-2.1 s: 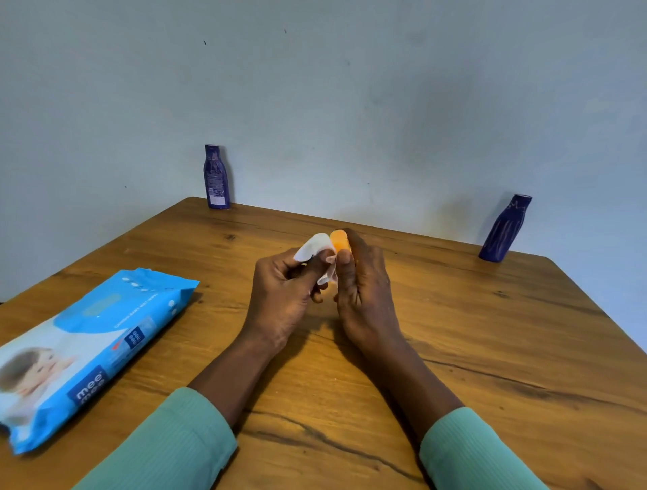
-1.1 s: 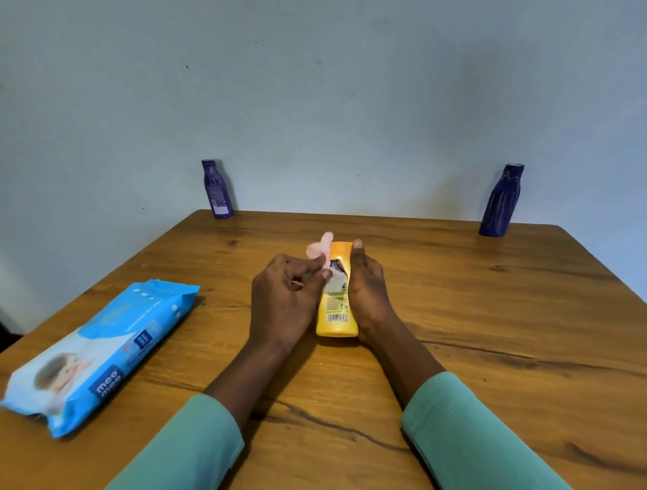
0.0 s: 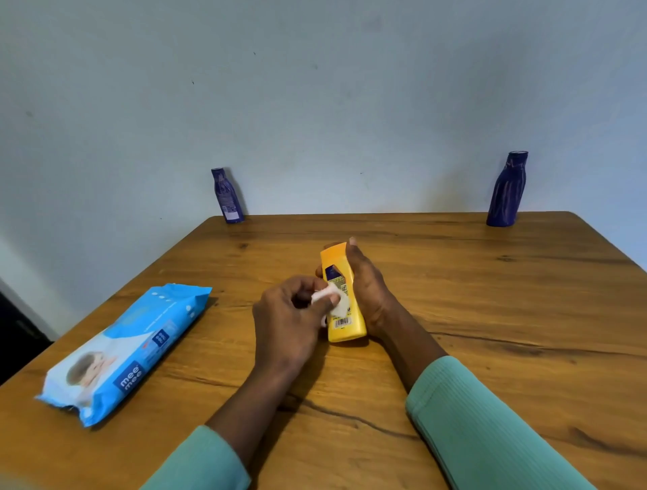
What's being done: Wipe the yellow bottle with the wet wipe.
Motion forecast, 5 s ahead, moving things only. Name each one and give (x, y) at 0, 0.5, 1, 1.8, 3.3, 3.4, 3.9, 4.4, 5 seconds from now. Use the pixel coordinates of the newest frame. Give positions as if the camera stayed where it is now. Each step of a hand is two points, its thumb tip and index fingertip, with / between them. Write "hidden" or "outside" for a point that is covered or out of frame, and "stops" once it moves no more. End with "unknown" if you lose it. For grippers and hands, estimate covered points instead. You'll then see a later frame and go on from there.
yellow lotion bottle: (342, 292) (355, 284) (354, 289) (339, 293) (340, 294) (344, 300) (361, 283) (384, 278) (372, 285)
white wet wipe: (333, 299) (359, 321) (350, 253) (325, 263) (346, 287) (344, 255) (355, 299) (361, 290) (351, 281)
left hand: (335, 291)/(328, 282) (358, 322)/(358, 318) (341, 240)/(341, 236) (326, 252)/(322, 246) (345, 274)/(344, 269) (341, 245)/(339, 241) (351, 303)/(358, 287) (353, 317)/(360, 308) (337, 285)/(341, 272)
right hand: (351, 240)/(323, 266) (365, 233)/(337, 240) (350, 230)/(321, 257) (332, 244)/(315, 254) (342, 241)/(317, 249) (339, 243)/(315, 250) (372, 238)/(354, 255) (394, 249)/(372, 257) (389, 246)/(368, 255)

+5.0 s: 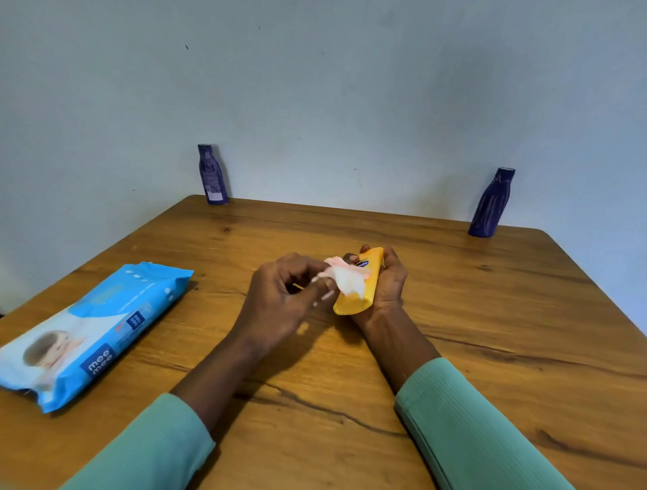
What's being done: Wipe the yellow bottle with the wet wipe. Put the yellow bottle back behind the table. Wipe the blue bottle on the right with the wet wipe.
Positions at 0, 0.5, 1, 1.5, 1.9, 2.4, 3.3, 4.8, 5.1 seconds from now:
yellow lotion bottle: (362, 282) (349, 232) (344, 183) stops
white wet wipe: (345, 277) (293, 241) (301, 238) (305, 243) (345, 266) (357, 270) (340, 246) (324, 264) (335, 256)
dark blue lotion bottle: (491, 204) (491, 204) (491, 204) (491, 204) (491, 204) (492, 199) (367, 251) (355, 247) (351, 242)
left hand: (330, 280)/(334, 267) (285, 237)/(282, 236) (292, 235)/(290, 230) (298, 240)/(295, 233) (339, 260)/(343, 249) (350, 267)/(353, 256) (337, 248)/(338, 230) (340, 269)/(332, 252) (342, 257)/(330, 253)
right hand: (380, 245)/(360, 252) (350, 203)/(351, 200) (343, 170)/(348, 156) (341, 179)/(344, 153) (414, 220)/(442, 203) (469, 210)/(502, 210) (365, 236)/(346, 240) (359, 233)/(335, 245) (354, 236)/(326, 248)

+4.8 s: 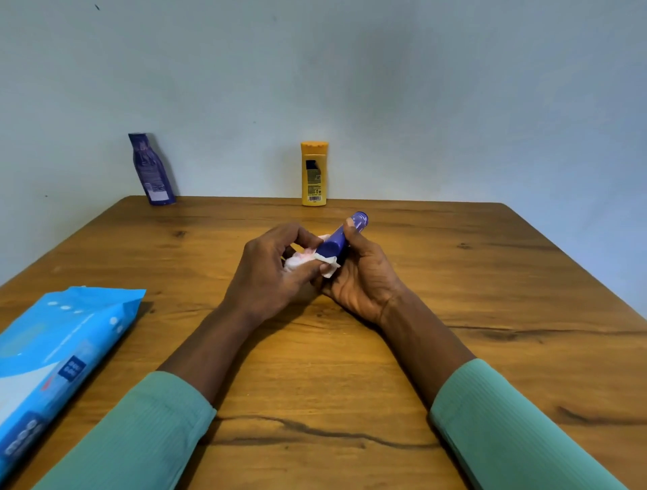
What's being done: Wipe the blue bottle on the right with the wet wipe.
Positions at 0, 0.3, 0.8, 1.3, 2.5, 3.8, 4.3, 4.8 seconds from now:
white wet wipe: (308, 262) (321, 252) (329, 253) (328, 262) (324, 266) (324, 265) (318, 273) (328, 280)
dark blue lotion bottle: (339, 239) (329, 236) (330, 230) (331, 237) (347, 236) (350, 242) (350, 240) (347, 235)
left hand: (327, 266)/(316, 248) (330, 252)/(314, 249) (328, 251)/(326, 238) (327, 252)/(332, 237) (335, 257)/(336, 241) (331, 254)/(330, 238) (324, 245)/(321, 239) (332, 245)/(334, 249)
right hand: (342, 222)/(313, 239) (337, 226)/(306, 244) (336, 230)/(302, 239) (342, 228)/(309, 237) (337, 236)/(315, 239) (344, 233)/(312, 237) (353, 230)/(316, 231) (346, 228)/(320, 229)

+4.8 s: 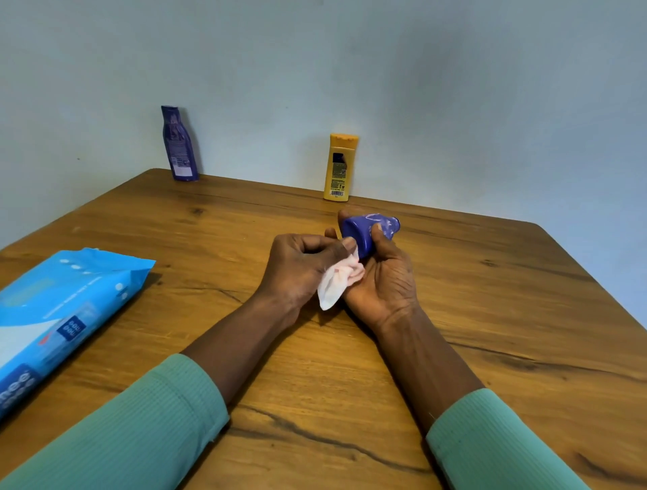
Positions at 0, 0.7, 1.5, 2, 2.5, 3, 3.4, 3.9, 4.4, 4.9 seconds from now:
white wet wipe: (340, 278) (353, 292) (349, 278) (356, 269) (350, 264) (357, 269) (287, 233) (350, 298) (335, 262) (300, 252)
dark blue lotion bottle: (368, 231) (377, 232) (374, 228) (372, 231) (372, 229) (369, 225) (312, 255) (344, 228) (329, 246) (310, 268)
left hand: (348, 242)/(350, 247) (365, 252)/(364, 255) (344, 255)/(363, 233) (351, 258)/(370, 229) (349, 252)/(355, 228) (348, 256)/(350, 238) (300, 201)/(289, 198) (350, 257)/(353, 239) (335, 246)/(341, 227) (297, 212)/(299, 206)
right hand: (366, 227)/(338, 223) (370, 223)/(333, 231) (373, 229)/(351, 227) (381, 230)/(357, 238) (377, 227)/(351, 232) (367, 232)/(364, 228) (320, 263)/(313, 243) (380, 212)/(344, 225) (363, 215)/(318, 244) (327, 228)/(319, 211)

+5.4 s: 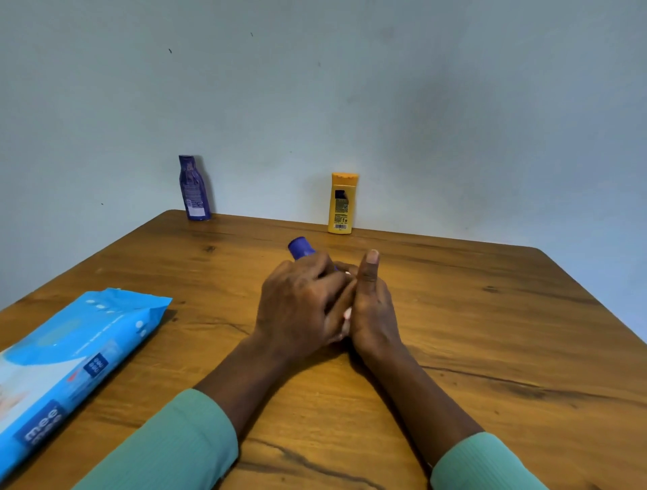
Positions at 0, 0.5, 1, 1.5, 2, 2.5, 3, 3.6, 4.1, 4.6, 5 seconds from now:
white wet wipe: (347, 315) (315, 292) (299, 253) (365, 280) (327, 266) (307, 271) (343, 275) (356, 280) (320, 259) (369, 298) (362, 289)
dark blue lotion bottle: (305, 254) (323, 313) (325, 289) (366, 270) (337, 293) (326, 288) (348, 285) (363, 278) (341, 295) (376, 268) (368, 270)
left hand: (350, 286)/(341, 284) (323, 259)/(316, 254) (294, 250)/(290, 241) (358, 289)/(352, 286) (331, 271)/(326, 271) (299, 245)/(296, 229) (335, 273)/(341, 245) (353, 284)/(355, 268) (325, 261)/(317, 264) (373, 306)/(363, 303) (367, 299)/(355, 301)
right hand: (364, 249)/(319, 275) (338, 270)/(323, 267) (334, 267)/(325, 259) (372, 252)/(351, 254) (340, 268)/(320, 266) (344, 263)/(314, 265) (362, 258)/(329, 265) (379, 254)/(346, 261) (348, 261)/(327, 281) (393, 254)/(375, 257) (383, 257)/(364, 257)

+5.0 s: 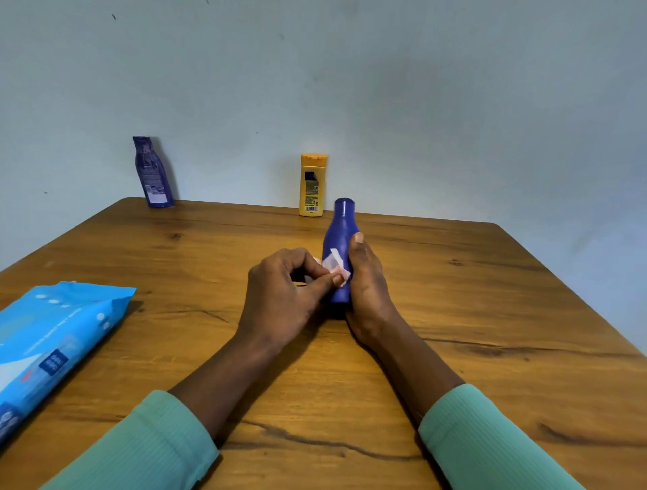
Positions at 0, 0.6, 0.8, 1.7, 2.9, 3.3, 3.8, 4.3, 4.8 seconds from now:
white wet wipe: (336, 267) (336, 269) (329, 252) (349, 281) (280, 253) (287, 243) (296, 250) (302, 249) (307, 258)
dark blue lotion bottle: (341, 249) (358, 249) (329, 251) (346, 245) (309, 256) (316, 259) (321, 247) (321, 242) (317, 239)
left hand: (341, 275)/(330, 279) (344, 269)/(331, 270) (331, 260)/(322, 261) (353, 285)/(343, 278) (279, 237)/(282, 227) (287, 234)/(281, 229) (293, 238)/(285, 219) (301, 241)/(295, 223) (308, 247)/(307, 235)
right hand: (355, 234)/(336, 236) (375, 231)/(346, 240) (338, 230)/(313, 240) (361, 228)/(319, 244) (299, 266)/(312, 226) (298, 267)/(311, 222) (300, 274)/(315, 217) stops

